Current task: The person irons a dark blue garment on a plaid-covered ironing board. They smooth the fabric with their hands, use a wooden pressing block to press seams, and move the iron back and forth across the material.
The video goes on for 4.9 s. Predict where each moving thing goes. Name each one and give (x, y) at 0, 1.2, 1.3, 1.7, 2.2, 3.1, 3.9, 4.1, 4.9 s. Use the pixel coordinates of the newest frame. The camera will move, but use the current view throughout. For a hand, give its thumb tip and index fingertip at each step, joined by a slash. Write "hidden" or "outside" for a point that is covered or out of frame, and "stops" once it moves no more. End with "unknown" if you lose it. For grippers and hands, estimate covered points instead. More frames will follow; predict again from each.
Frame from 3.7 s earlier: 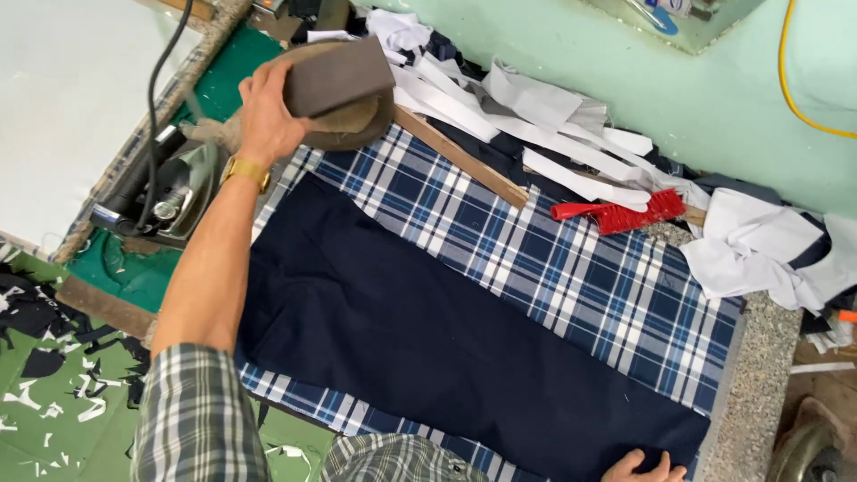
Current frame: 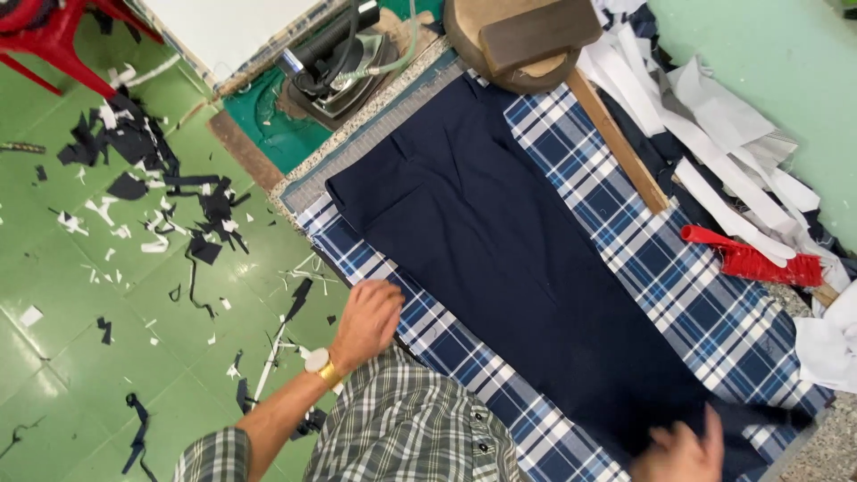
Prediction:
navy blue trousers: (536, 274) (514, 266) (508, 256) (520, 247) (538, 257) (518, 277) (527, 292) (544, 292) (569, 311)
left hand: (403, 309)/(405, 298) (329, 166)/(339, 170) (345, 162)/(355, 170) (385, 164)/(390, 166) (432, 217)/(461, 210) (462, 234)/(475, 232) (385, 179)/(389, 178) (383, 157)/(385, 153) (551, 191)/(539, 184)
right hand: (653, 403)/(681, 383) (601, 299)/(633, 273) (571, 239)/(614, 210) (494, 238)/(524, 219) (475, 161)/(530, 156) (433, 181)/(468, 152) (482, 193)/(500, 177) (561, 265)/(579, 252) (583, 273)/(609, 257)

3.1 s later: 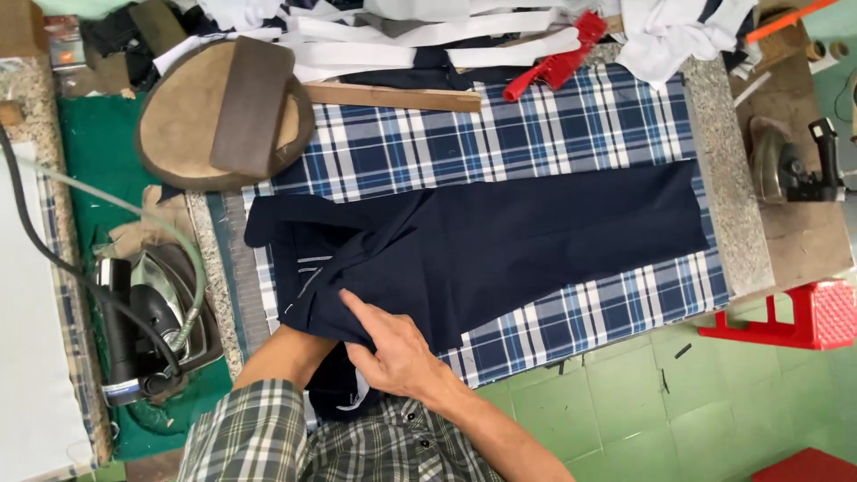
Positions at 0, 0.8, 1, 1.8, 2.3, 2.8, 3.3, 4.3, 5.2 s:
navy blue trousers: (462, 261) (477, 257) (490, 254) (516, 243) (491, 250) (471, 255) (481, 247) (514, 241) (514, 241)
left hand: (393, 278)/(397, 265) (308, 342)/(307, 334) (293, 353)/(286, 340) (408, 193)/(394, 196) (404, 188)/(390, 192) (466, 189)/(461, 184) (460, 174)/(440, 186) (518, 189)/(499, 164) (536, 177)/(519, 182)
right hand: (356, 340)/(347, 291) (387, 284)/(380, 255) (480, 234)/(478, 213) (493, 212)/(492, 182) (482, 215)/(489, 176) (488, 216)/(492, 178) (515, 210)/(516, 173) (577, 211)/(578, 180) (610, 168)/(615, 166)

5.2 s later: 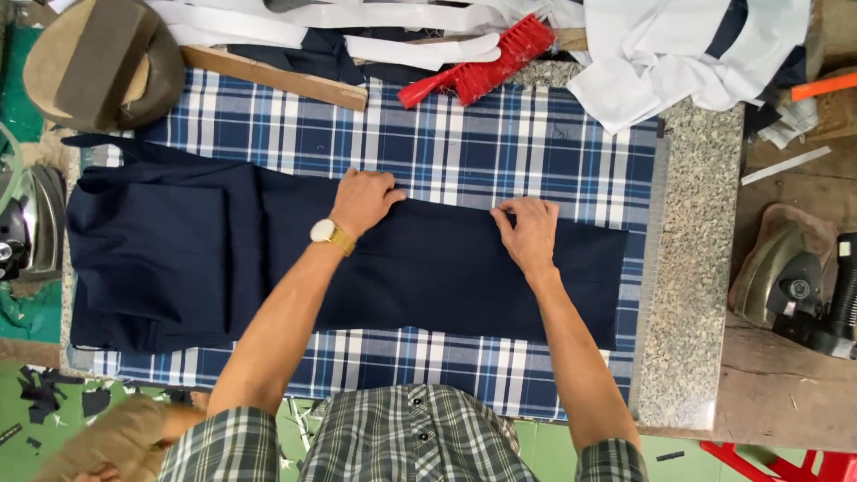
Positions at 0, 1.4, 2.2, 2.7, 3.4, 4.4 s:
left hand: (405, 195)/(387, 196) (433, 200)/(427, 196) (467, 235)/(470, 202) (407, 226)/(408, 193) (254, 170)/(241, 162) (392, 218)/(386, 183)
right hand: (490, 210)/(499, 209) (561, 213)/(581, 206) (553, 233)/(588, 210) (494, 240)/(520, 210) stops

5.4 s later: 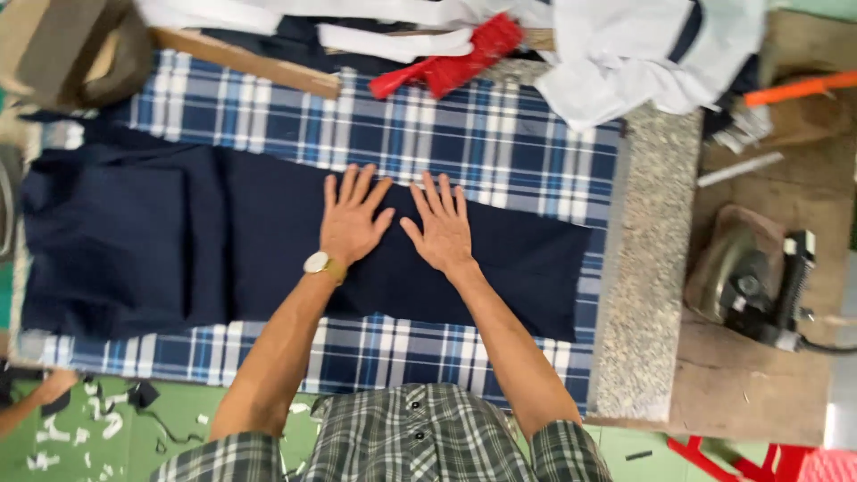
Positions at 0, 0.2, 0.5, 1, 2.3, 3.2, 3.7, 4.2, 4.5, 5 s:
left hand: (393, 212)/(389, 179) (393, 210)/(390, 178) (394, 210)/(389, 178) (395, 211)/(390, 177) (396, 211)/(389, 175) (397, 215)/(387, 177) (385, 222)/(381, 182) (267, 159)/(248, 124) (323, 190)/(307, 155) (322, 189)/(307, 153)
right hand: (404, 222)/(415, 186) (507, 236)/(520, 204) (562, 226)/(593, 198) (546, 235)/(574, 208) (504, 264)/(527, 231) (460, 217)/(486, 187) (434, 218)/(456, 188) (432, 217)/(458, 188) (433, 218)/(461, 187) (489, 231)/(517, 201)

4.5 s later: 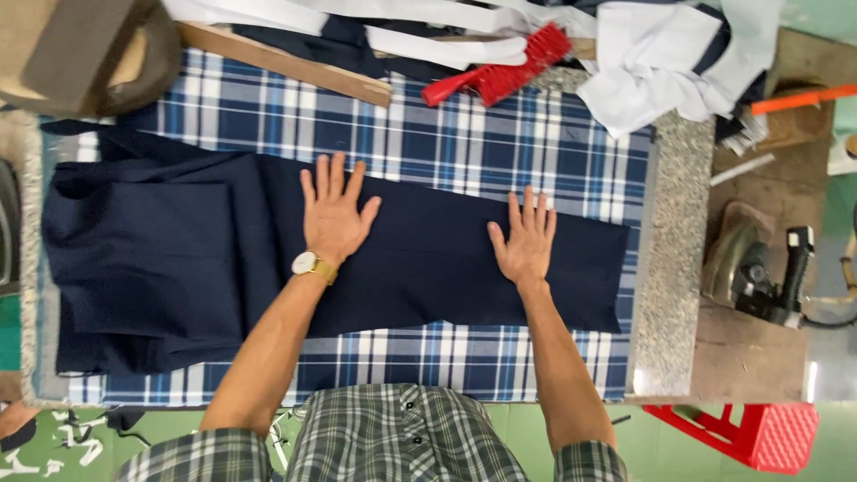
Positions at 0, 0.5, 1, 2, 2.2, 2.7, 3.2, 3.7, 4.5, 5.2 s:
left hand: (380, 201)/(362, 165) (380, 200)/(361, 162) (380, 201)/(360, 164) (327, 189)/(304, 152) (333, 190)/(308, 150) (401, 217)/(382, 177) (405, 217)/(384, 177) (402, 217)/(383, 179) (384, 210)/(376, 175) (454, 228)/(444, 190)
right hand: (487, 225)/(511, 194) (538, 235)/(565, 206) (567, 245)/(593, 217) (568, 243)/(594, 216) (563, 233)/(593, 208) (430, 227)/(456, 191) (581, 248)/(614, 222) (480, 233)/(493, 201) (454, 226)/(466, 187) (456, 228)/(476, 189)

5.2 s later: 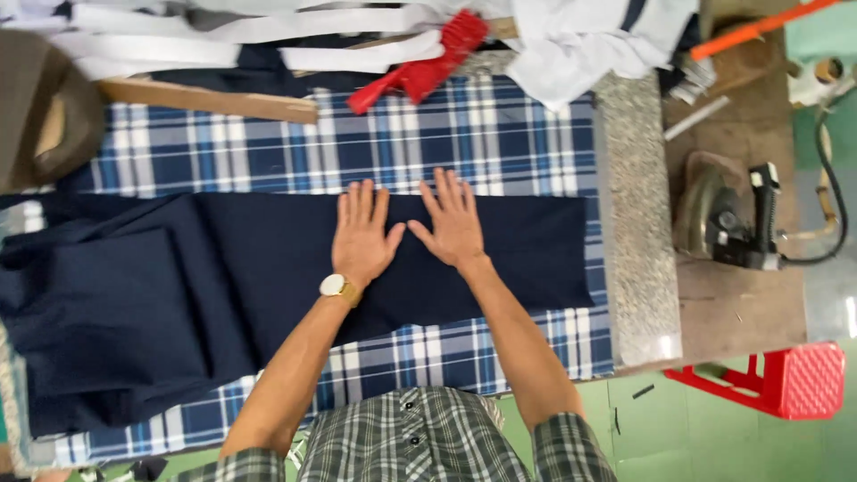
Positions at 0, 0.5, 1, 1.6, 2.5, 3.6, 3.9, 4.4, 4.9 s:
dark brown wooden pressing block: (24, 104) (24, 104) (24, 104) (24, 104) (74, 104) (282, 204) stops
navy blue trousers: (281, 277) (281, 277) (281, 277) (281, 277) (281, 277) (281, 277) (281, 277) (285, 298) (254, 299)
left hand: (403, 225)/(385, 189) (403, 224)/(386, 187) (476, 245)/(460, 210) (345, 265)/(323, 245) (99, 165)/(33, 135) (189, 440)/(203, 424) (107, 391)/(105, 399) (25, 366)/(62, 384) (63, 320)/(49, 330)
right hand: (408, 224)/(421, 183) (582, 221)/(602, 188) (536, 231)/(549, 199) (520, 231)/(529, 196) (515, 231)/(528, 196) (513, 229)/(528, 195) (373, 270)/(360, 249) (248, 297)/(226, 270) (238, 302)/(221, 273)

